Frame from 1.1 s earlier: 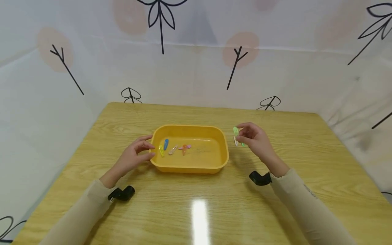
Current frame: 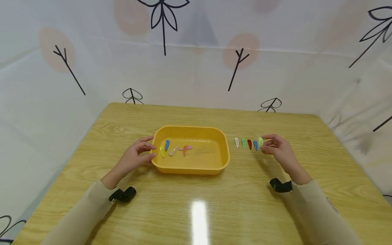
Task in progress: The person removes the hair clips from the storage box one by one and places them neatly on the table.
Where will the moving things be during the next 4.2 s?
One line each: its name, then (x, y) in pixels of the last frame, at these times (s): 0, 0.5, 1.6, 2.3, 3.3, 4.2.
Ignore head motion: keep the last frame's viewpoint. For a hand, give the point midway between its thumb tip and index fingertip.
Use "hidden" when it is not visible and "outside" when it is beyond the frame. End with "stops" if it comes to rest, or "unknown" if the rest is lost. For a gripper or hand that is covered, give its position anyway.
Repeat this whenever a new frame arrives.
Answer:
right hand: (267, 142) (271, 143) (269, 146) (269, 145) (269, 139) (253, 132)

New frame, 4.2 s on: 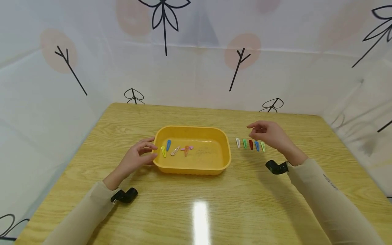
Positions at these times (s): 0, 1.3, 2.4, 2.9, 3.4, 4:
right hand: (254, 132) (224, 126) (198, 135) (193, 144) (193, 147) (188, 150)

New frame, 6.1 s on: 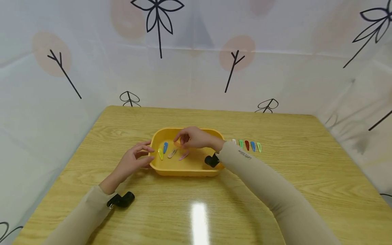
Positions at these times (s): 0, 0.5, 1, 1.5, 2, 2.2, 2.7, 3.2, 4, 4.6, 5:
orange hair clip: (178, 144) (180, 129) (193, 130) (212, 128) (230, 129) (235, 130) (247, 134) (255, 137) (263, 143) stops
right hand: (183, 145) (187, 131) (199, 131) (218, 129) (235, 131) (240, 131) (251, 135) (261, 137) (271, 143) stops

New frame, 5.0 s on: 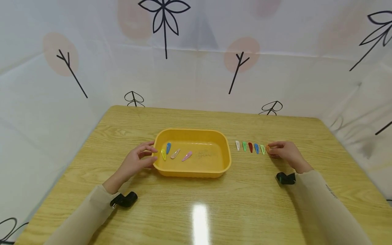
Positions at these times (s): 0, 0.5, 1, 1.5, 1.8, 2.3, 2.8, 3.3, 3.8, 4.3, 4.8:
right hand: (274, 148) (274, 148) (277, 144) (272, 135) (264, 131) (248, 127) (226, 127) (209, 134) (196, 148) (192, 156) (191, 159)

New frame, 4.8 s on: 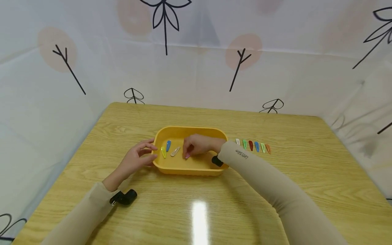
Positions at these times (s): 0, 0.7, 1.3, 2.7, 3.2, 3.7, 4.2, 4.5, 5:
pink hair clip: (187, 156) (188, 153) (186, 156) (184, 148) (186, 137) (195, 127) (208, 126) (219, 127) (237, 129)
right hand: (191, 158) (192, 154) (191, 155) (189, 148) (190, 137) (198, 128) (212, 127) (222, 128) (241, 130)

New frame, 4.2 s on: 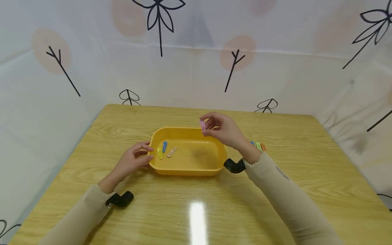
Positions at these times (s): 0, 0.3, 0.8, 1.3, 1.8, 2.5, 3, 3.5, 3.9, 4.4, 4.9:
pink hair clip: (203, 126) (213, 127) (231, 128) (245, 131) (259, 135) (270, 142) (271, 146) stops
right hand: (207, 126) (217, 127) (236, 129) (250, 131) (263, 134) (275, 141) (277, 145) (276, 146) (275, 146) (275, 145) (278, 142)

